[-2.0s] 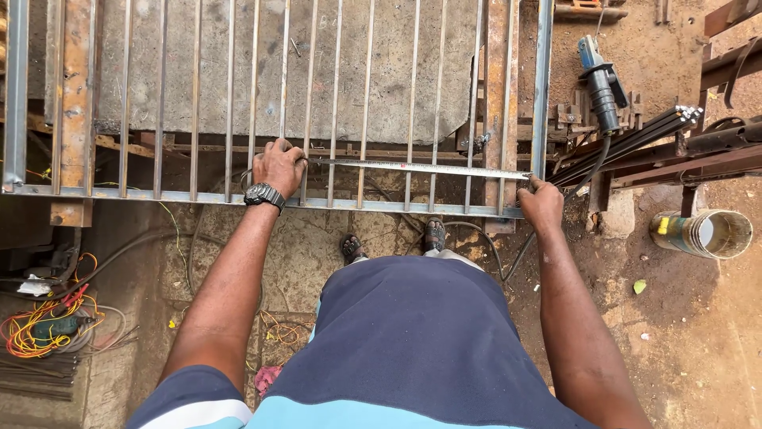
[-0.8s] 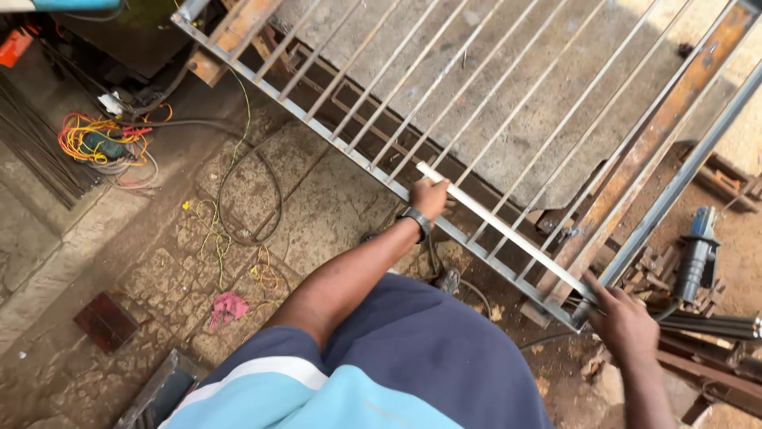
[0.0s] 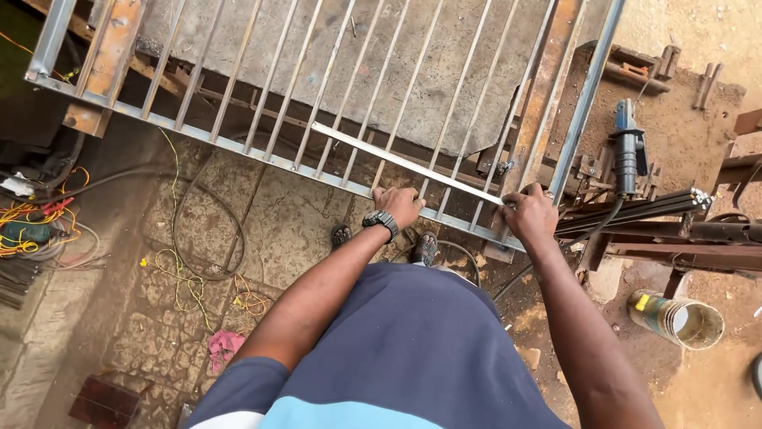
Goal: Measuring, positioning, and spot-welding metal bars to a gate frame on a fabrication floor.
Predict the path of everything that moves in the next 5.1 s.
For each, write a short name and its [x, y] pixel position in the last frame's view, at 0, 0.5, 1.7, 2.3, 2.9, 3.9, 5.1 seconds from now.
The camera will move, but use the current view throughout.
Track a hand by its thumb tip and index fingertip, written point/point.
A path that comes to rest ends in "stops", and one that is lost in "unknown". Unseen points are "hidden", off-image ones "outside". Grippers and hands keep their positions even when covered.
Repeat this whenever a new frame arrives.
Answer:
steel tape measure: [413, 167] [412, 165] [477, 197] [478, 196] [475, 203] [472, 203] [421, 175]
thin square metal bar: [379, 86] [379, 86] [357, 53] [397, 16] [390, 89] [395, 91] [361, 72]
left hand: [423, 202]/[415, 200] [422, 202]/[414, 204] [353, 173]/[353, 173] [366, 182]/[353, 175] [369, 185]/[359, 187] [370, 185]/[360, 181] [370, 183]/[361, 188]
right hand: [502, 212]/[507, 199] [499, 211]/[506, 199] [562, 244]/[571, 233] [560, 247]/[566, 238] [562, 245]/[570, 234] [560, 246]/[566, 235] [506, 218]/[511, 206]

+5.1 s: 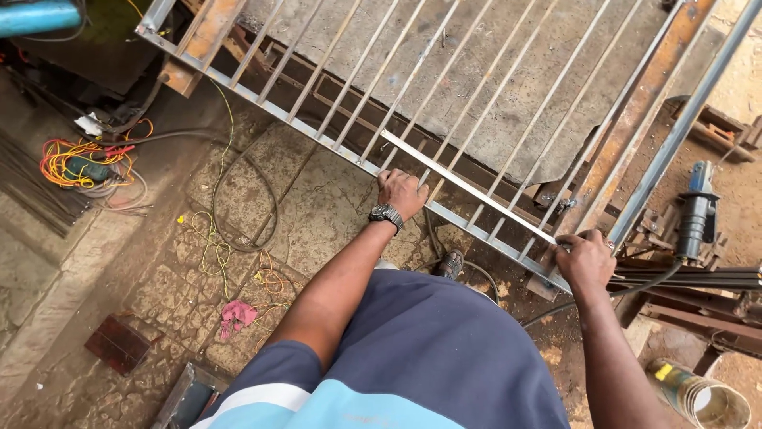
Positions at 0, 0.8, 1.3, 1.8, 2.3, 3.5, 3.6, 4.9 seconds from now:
steel tape measure: [474, 191] [472, 193] [555, 231] [551, 243] [546, 243] [546, 264] [544, 262] [538, 250]
thin square metal bar: [467, 79] [475, 77] [503, 69] [511, 61] [507, 61] [475, 116] [476, 116] [477, 107]
left hand: [426, 187]/[415, 190] [425, 190]/[415, 194] [435, 193]/[429, 178] [436, 201]/[429, 203] [441, 207]/[428, 205] [448, 207]/[431, 204] [447, 206]/[431, 205] [442, 204]/[433, 205]
right hand: [553, 251]/[560, 241] [550, 251]/[559, 242] [637, 301]/[647, 294] [613, 323]/[623, 320] [607, 322]/[618, 318] [626, 329]/[635, 322] [625, 325]/[634, 319] [623, 316]/[636, 306]

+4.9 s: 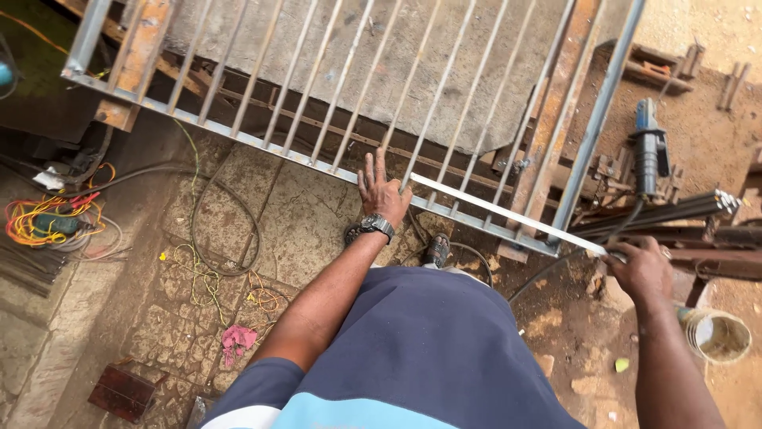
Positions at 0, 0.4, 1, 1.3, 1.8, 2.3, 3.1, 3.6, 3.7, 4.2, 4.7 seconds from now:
steel tape measure: [513, 216] [495, 200] [486, 195] [487, 195] [485, 186] [450, 175] [453, 179] [452, 179] [453, 179] [455, 179] [438, 169]
thin square metal bar: [411, 86] [404, 73] [401, 79] [399, 76] [379, 57] stops
thin square metal bar: [370, 76] [370, 76] [370, 76] [370, 76] [370, 76] [346, 44] [363, 39] [360, 59] [362, 58] [364, 52] [375, 69]
left hand: [408, 189]/[399, 192] [405, 190]/[396, 191] [406, 190]/[398, 192] [405, 190]/[398, 193] [397, 186]/[384, 180] [332, 161]/[328, 165] [340, 163]/[334, 166] [337, 166]/[334, 173] stops
right hand: [604, 264]/[615, 252] [586, 246]/[593, 234] [574, 240]/[581, 230] [574, 241]/[582, 230] [568, 235]/[579, 224] [537, 219]/[543, 207] [540, 226]/[546, 214] [540, 225]/[545, 212] [540, 225]/[546, 212] [540, 225]/[548, 211] [525, 211]/[531, 201]

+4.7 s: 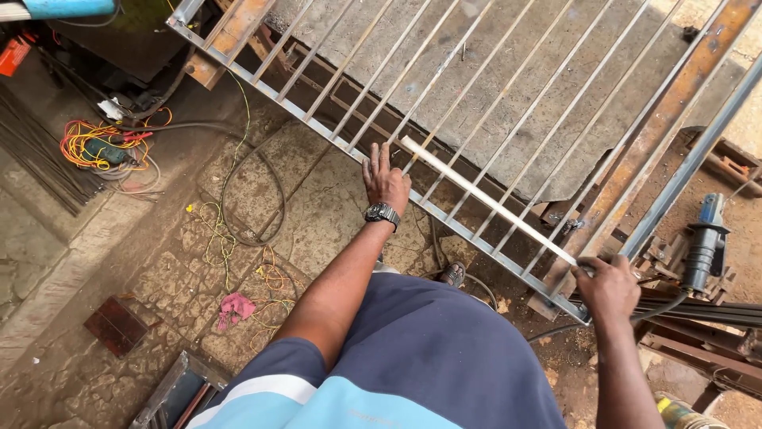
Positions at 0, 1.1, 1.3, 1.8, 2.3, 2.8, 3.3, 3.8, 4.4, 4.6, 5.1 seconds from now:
steel tape measure: [495, 206] [483, 203] [520, 205] [565, 277] [556, 271] [542, 254] [534, 247] [536, 243] [522, 222] [505, 213] [493, 206]
left hand: [404, 176]/[398, 183] [406, 178]/[399, 182] [413, 181]/[402, 177] [464, 223]/[459, 212] [462, 223]/[456, 217] [446, 199]/[439, 194] [446, 198]/[437, 198] [446, 195]/[437, 194] [444, 200]/[437, 203] stops
right hand: [574, 272]/[583, 263] [558, 269]/[567, 260] [594, 285]/[606, 278] [641, 350]/[655, 342] [637, 344]/[648, 334] [624, 325]/[635, 317] [612, 316]/[622, 305] [614, 313]/[625, 304] [596, 284]/[608, 274] [579, 271]/[592, 262] [571, 266]/[579, 255]

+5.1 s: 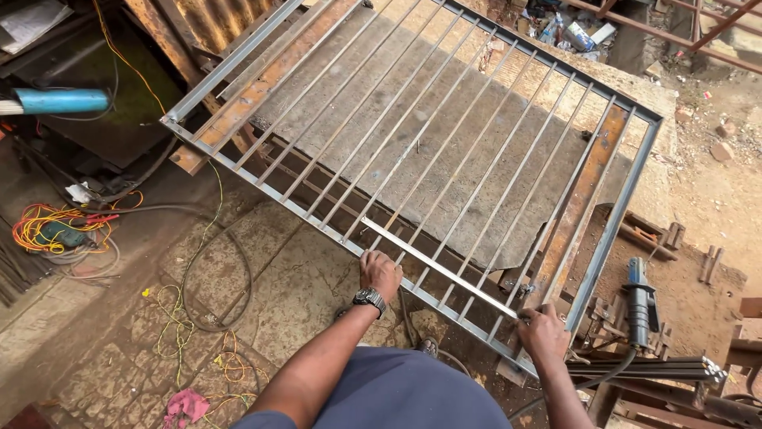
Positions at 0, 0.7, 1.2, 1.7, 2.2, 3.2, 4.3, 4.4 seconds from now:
steel tape measure: [445, 272] [472, 275] [520, 333] [512, 330] [513, 330] [471, 290] [550, 339] [555, 344]
left hand: [399, 266]/[393, 268] [400, 267]/[393, 268] [427, 286]/[417, 282] [424, 282]/[417, 284] [425, 281]/[417, 284] [378, 250]/[370, 250] [433, 291]/[432, 274] [460, 311]/[459, 302]
right hand: [518, 324]/[524, 314] [545, 336]/[552, 328] [599, 396]/[607, 388] [591, 394]/[598, 385] [591, 395]/[601, 385] [550, 347]/[551, 337] [626, 411]/[636, 401] [631, 420]/[641, 413]

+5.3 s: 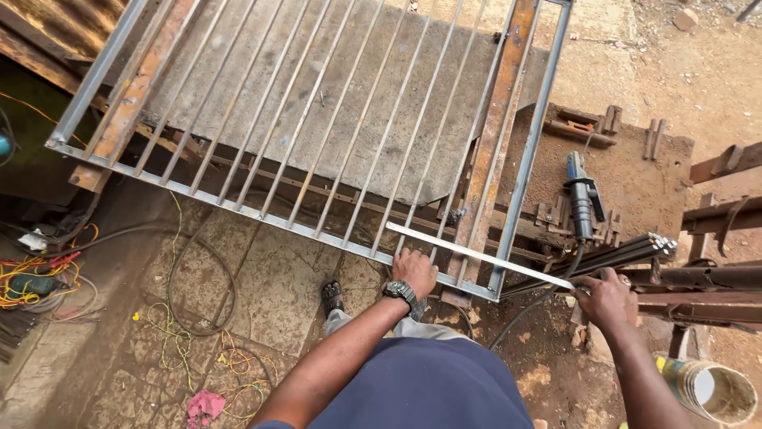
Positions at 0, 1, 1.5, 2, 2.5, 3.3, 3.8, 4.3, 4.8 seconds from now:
steel tape measure: [486, 257] [483, 258] [483, 259] [483, 257] [482, 258] [510, 261] [513, 268] [515, 275] [506, 276]
left hand: [437, 269]/[424, 268] [434, 269]/[425, 270] [436, 269]/[426, 268] [437, 269]/[428, 267] [438, 269]/[428, 269] [399, 249]/[394, 238] [401, 251]/[397, 250] stops
right hand: [572, 296]/[581, 282] [568, 298]/[575, 285] [568, 298]/[575, 285] [569, 299]/[575, 286] [566, 296]/[575, 282] [593, 309]/[600, 298] [595, 324]/[601, 314] stops

